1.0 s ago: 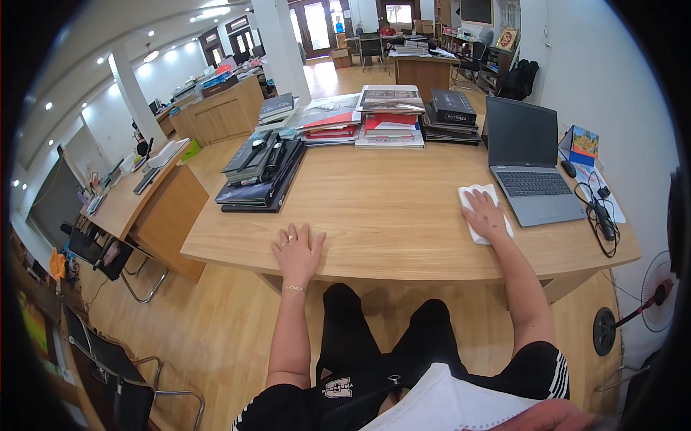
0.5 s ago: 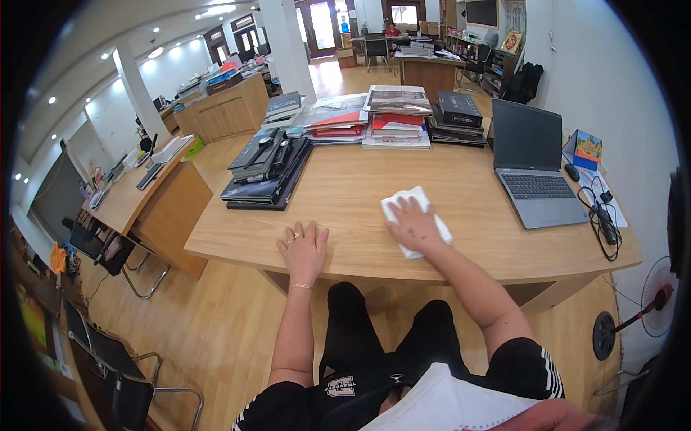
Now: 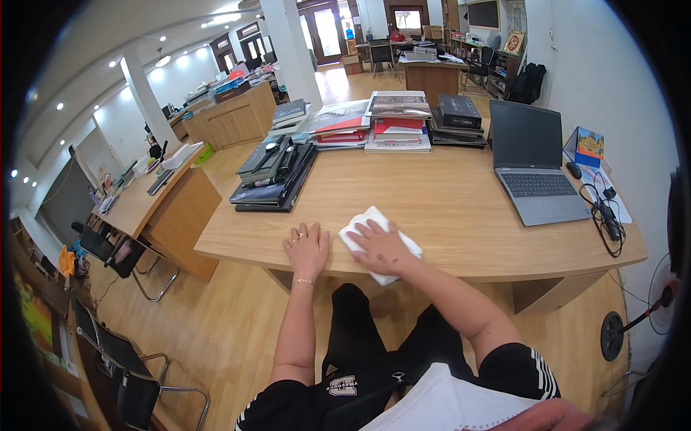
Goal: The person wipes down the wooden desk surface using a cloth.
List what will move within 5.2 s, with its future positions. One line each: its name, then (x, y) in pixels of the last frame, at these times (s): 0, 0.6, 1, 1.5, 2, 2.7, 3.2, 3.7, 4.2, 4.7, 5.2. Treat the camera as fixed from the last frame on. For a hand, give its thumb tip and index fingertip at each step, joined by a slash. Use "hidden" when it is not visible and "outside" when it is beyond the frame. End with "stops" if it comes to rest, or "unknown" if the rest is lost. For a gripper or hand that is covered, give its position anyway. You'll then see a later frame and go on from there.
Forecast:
white cloth: (380, 246) (508, 248) (477, 210) (402, 212) (435, 231) (438, 180) (353, 209) (423, 218) (454, 184) (363, 209) (395, 241)
right hand: (355, 254)/(351, 232) (489, 247)/(491, 226) (456, 209)/(459, 193) (378, 216)/(379, 198) (416, 240)/(409, 220) (417, 179)/(422, 166) (332, 219)/(330, 202) (404, 228)/(397, 207) (435, 184)/(438, 169) (344, 217)/(342, 199) (375, 257)/(366, 235)

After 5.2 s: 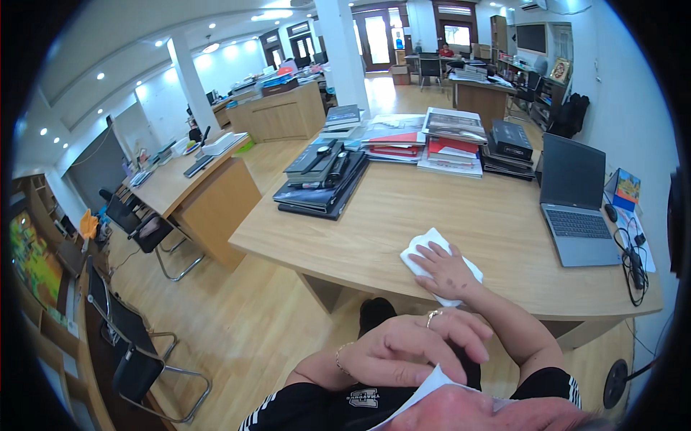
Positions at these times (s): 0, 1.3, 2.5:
white cloth: (441, 266) (404, 247) (408, 259)
left hand: (428, 378)/(451, 388) (413, 403)/(425, 406) (385, 400)/(387, 397)
right hand: (419, 279)/(412, 256) (380, 252)/(380, 230) (385, 269)/(381, 246)

